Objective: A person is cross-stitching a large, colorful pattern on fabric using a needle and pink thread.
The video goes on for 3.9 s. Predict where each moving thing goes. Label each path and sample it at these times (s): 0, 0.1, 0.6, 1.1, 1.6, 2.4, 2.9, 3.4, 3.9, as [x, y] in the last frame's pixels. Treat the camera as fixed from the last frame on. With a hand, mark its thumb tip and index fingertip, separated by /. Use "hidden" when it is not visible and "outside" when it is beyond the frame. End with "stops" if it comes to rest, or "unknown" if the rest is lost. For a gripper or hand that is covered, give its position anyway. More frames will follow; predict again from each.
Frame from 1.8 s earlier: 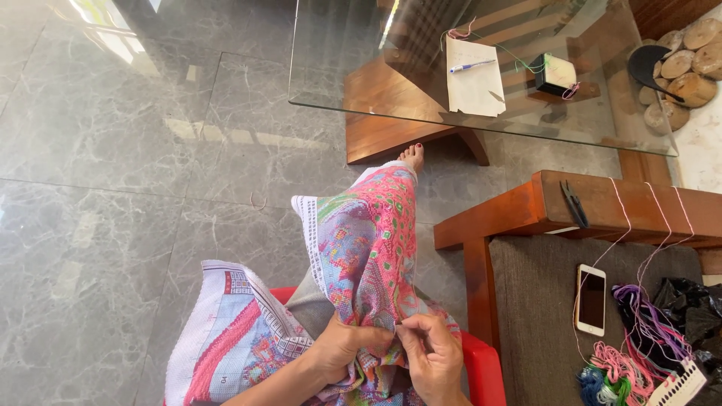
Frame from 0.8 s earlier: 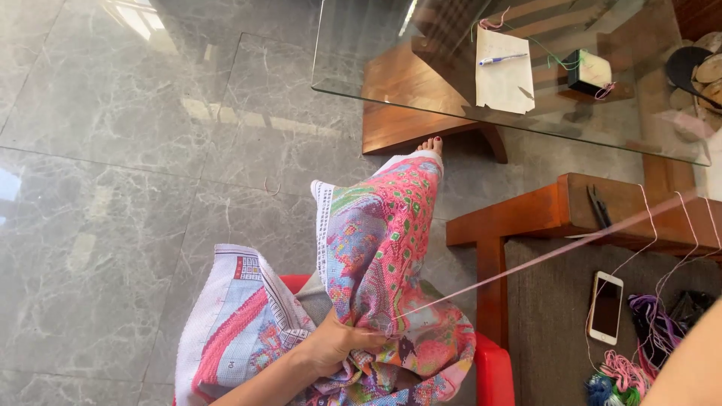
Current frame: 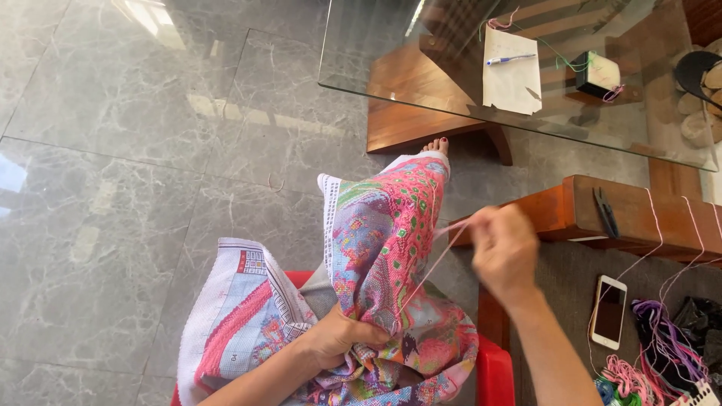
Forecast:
needle with pink thread: [465, 224] [512, 202] [489, 255] [404, 316] [405, 317] [403, 317] [402, 317] [400, 318] [410, 321]
left hand: [387, 340]/[392, 320] [387, 341]/[391, 323] [395, 323]/[398, 300] [398, 324]/[400, 297] [400, 324]/[401, 297] [398, 319]/[397, 298] [395, 321]/[403, 316] [396, 320]/[405, 320] [405, 338]/[407, 312]
right hand: [480, 222]/[475, 229] [532, 195]/[526, 202] [495, 280]/[491, 270] [416, 329]/[410, 314] [418, 327]/[408, 315] [415, 326]/[408, 317] [409, 326]/[405, 316] [404, 326]/[404, 318] [417, 325]/[416, 324]

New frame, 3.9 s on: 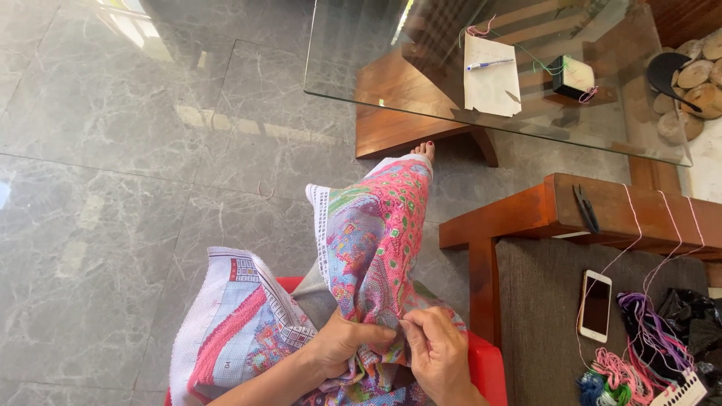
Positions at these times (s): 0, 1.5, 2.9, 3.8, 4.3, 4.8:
needle with pink thread: [400, 320] [385, 312] [389, 311] [394, 315] stops
left hand: [396, 337]/[397, 312] [383, 336]/[388, 315] [387, 328]/[393, 302] [389, 327]/[389, 303] [386, 319]/[388, 294] [385, 320]/[393, 315]
right hand: [407, 323]/[406, 323] [395, 312]/[385, 313] [404, 320]/[392, 309] [405, 323]/[394, 314] [402, 326]/[399, 313] [396, 327]/[394, 317]

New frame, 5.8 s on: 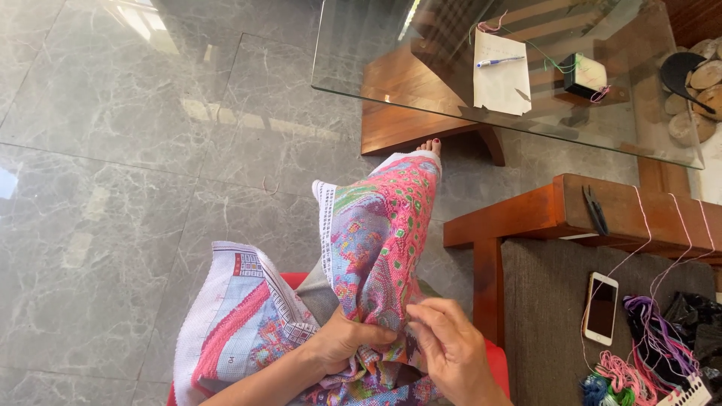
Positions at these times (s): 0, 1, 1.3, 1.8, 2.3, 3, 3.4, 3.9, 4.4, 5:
needle with pink thread: [407, 314] [404, 322] [393, 318] [412, 286] [560, 215] [398, 298] [543, 161] [554, 192] [411, 318] [406, 317]
left hand: [397, 338]/[400, 314] [393, 338]/[395, 321] [396, 337]/[393, 321] [392, 341]/[391, 322] [386, 341]/[391, 322] [387, 340]/[390, 321] [386, 341]/[389, 320] [390, 321]/[392, 297] [400, 325]/[398, 296] [401, 326]/[400, 299]
right hand: [412, 326]/[408, 311] [409, 326]/[410, 325] [399, 324]/[394, 315] [427, 235]/[424, 243] [664, 115]/[652, 115] [397, 294]/[402, 298] [570, 153]/[560, 158] [556, 214]/[560, 206] [422, 330]/[417, 319] [416, 329]/[409, 317]

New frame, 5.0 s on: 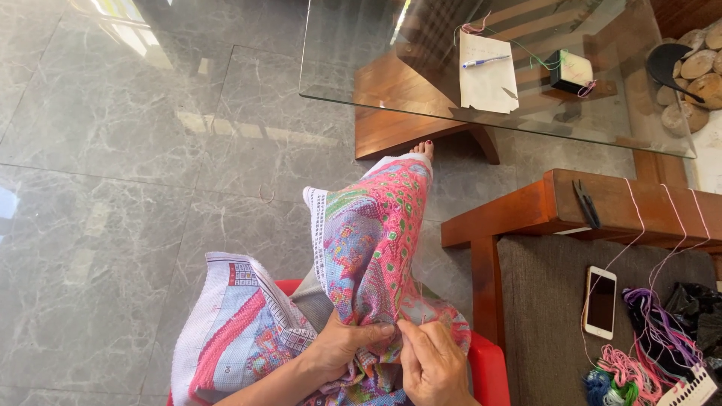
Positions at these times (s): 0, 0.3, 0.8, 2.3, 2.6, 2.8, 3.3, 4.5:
needle with pink thread: [399, 321] [399, 321] [399, 321] [392, 321] [383, 320] [435, 268] [547, 249] [392, 317]
left hand: [394, 331]/[393, 303] [395, 330]/[393, 305] [391, 323]/[389, 300] [395, 336]/[394, 311] [395, 338]/[393, 317] [385, 339]/[388, 319] [380, 338]/[385, 324] [372, 357]/[382, 341]
right hand: [410, 333]/[402, 321] [410, 334]/[402, 320] [408, 330]/[401, 321] [396, 329]/[394, 316] [392, 317]/[390, 317] [471, 228]/[476, 232] [610, 204]/[604, 189] [400, 298]/[398, 295]

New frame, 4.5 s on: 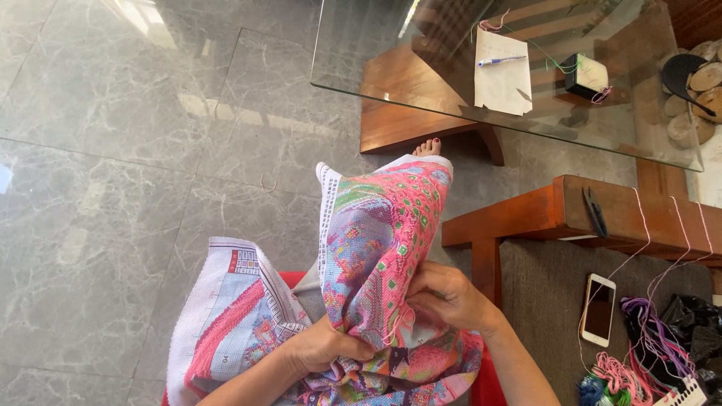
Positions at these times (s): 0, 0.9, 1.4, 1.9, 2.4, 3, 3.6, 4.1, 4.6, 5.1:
needle with pink thread: [397, 318] [534, 246] [404, 307] [424, 312] [415, 307] [417, 305] [417, 307] [417, 307] [411, 308] [409, 309]
left hand: [375, 357]/[384, 341] [394, 321]/[396, 313] [394, 314]/[399, 294] [406, 320]/[406, 296] [404, 306]/[412, 291] [407, 309]/[413, 290] [410, 309]/[412, 286] [410, 306]/[409, 287] [405, 307]/[415, 312] [403, 310]/[415, 313]
right hand: [406, 299]/[404, 296] [550, 247]/[556, 245] [410, 308]/[408, 304] [433, 327]/[432, 310] [423, 319]/[419, 307] [432, 317]/[422, 305] [433, 317]/[420, 308] [424, 315]/[418, 308] [418, 318]/[416, 311] [416, 318]/[413, 313]

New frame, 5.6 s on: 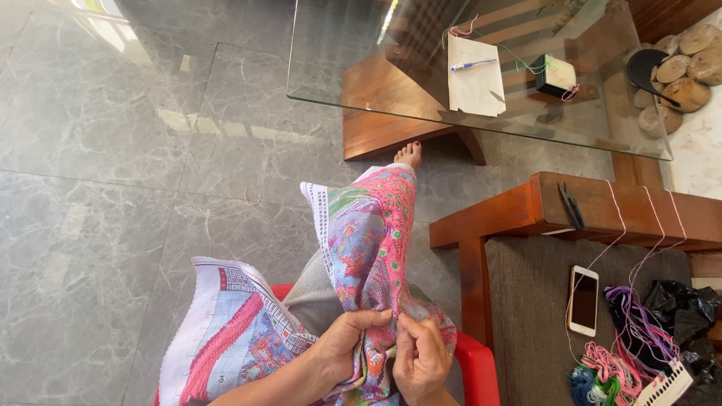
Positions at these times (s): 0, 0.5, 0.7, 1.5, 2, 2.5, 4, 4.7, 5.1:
needle with pink thread: [397, 316] [397, 317] [397, 317] [396, 318] [397, 308] [417, 286] [573, 174] [396, 321] [403, 318]
left hand: [392, 316]/[399, 315] [392, 317]/[401, 316] [393, 317]/[404, 317] [391, 319]/[392, 304] [389, 337]/[390, 316] [377, 325]/[385, 303] [374, 346]/[378, 326] [385, 323]/[386, 300] [392, 323]/[393, 299]
right hand: [402, 325]/[401, 317] [402, 324]/[402, 317] [402, 324]/[403, 317] [398, 328]/[402, 316] [400, 320]/[397, 307] [449, 240]/[448, 244] [601, 166]/[600, 173] [403, 331]/[398, 321] [413, 329]/[404, 318]

